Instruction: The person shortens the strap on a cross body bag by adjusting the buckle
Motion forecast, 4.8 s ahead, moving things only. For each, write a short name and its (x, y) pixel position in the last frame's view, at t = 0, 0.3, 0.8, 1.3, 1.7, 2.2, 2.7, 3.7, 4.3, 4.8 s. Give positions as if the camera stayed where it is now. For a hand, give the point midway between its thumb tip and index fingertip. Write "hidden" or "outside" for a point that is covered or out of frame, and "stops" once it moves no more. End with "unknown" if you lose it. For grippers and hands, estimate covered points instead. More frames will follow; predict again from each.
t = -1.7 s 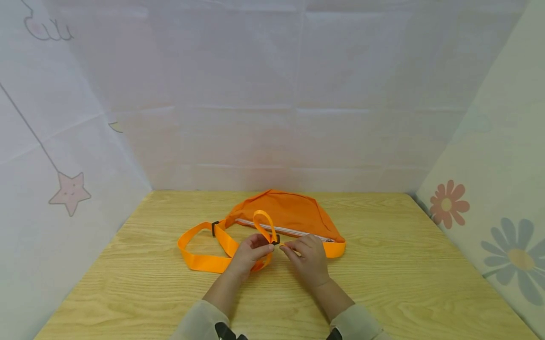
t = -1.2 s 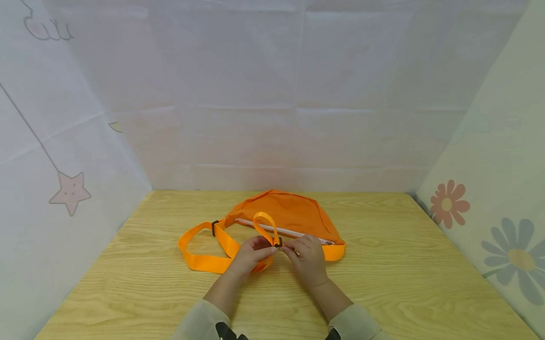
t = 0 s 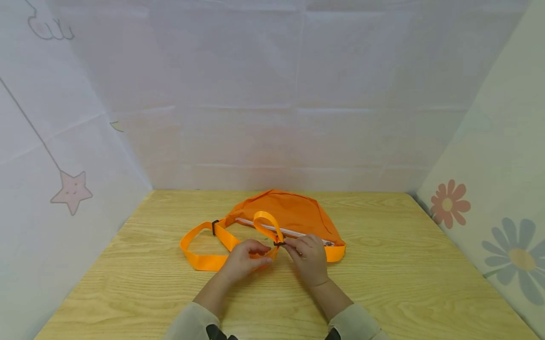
left hand: (277, 256) (274, 254) (265, 251) (257, 251) (252, 250) (239, 250) (232, 249) (212, 249) (209, 250) (216, 248)

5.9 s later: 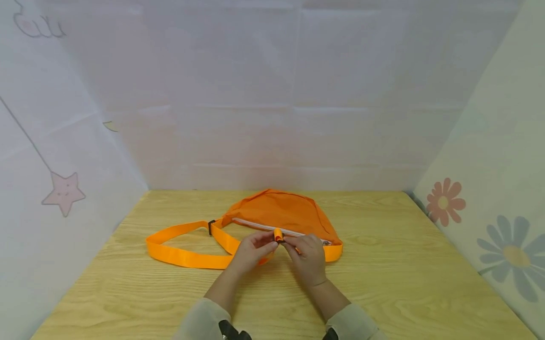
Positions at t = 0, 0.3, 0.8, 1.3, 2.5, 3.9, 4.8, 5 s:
right hand: (288, 243) (286, 244) (298, 250) (304, 253) (295, 251) (295, 249) (301, 255) (305, 257)

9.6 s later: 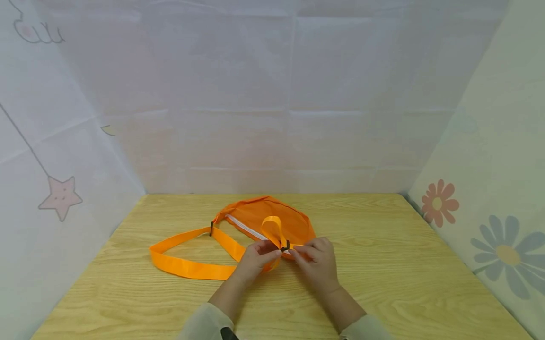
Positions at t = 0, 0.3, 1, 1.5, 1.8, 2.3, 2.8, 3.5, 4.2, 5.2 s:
left hand: (288, 248) (289, 250) (289, 253) (288, 255) (284, 257) (278, 257) (274, 255) (250, 250) (231, 250) (225, 248)

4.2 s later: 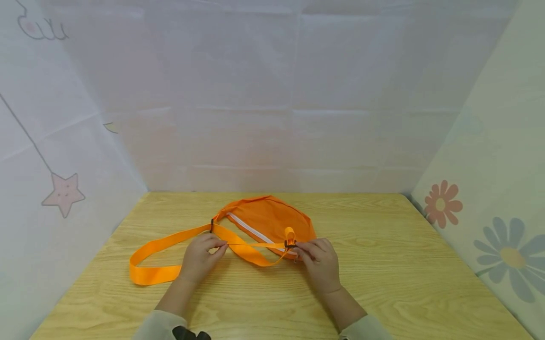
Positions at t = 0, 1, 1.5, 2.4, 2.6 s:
left hand: (232, 248) (227, 247) (215, 246) (213, 246) (214, 240)

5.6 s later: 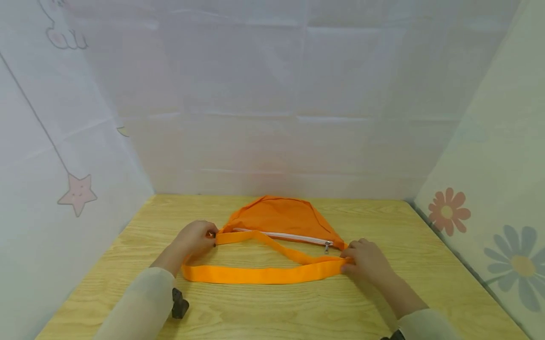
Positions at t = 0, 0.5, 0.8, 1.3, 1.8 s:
right hand: (348, 267) (367, 265) (362, 261) (344, 269) (362, 258)

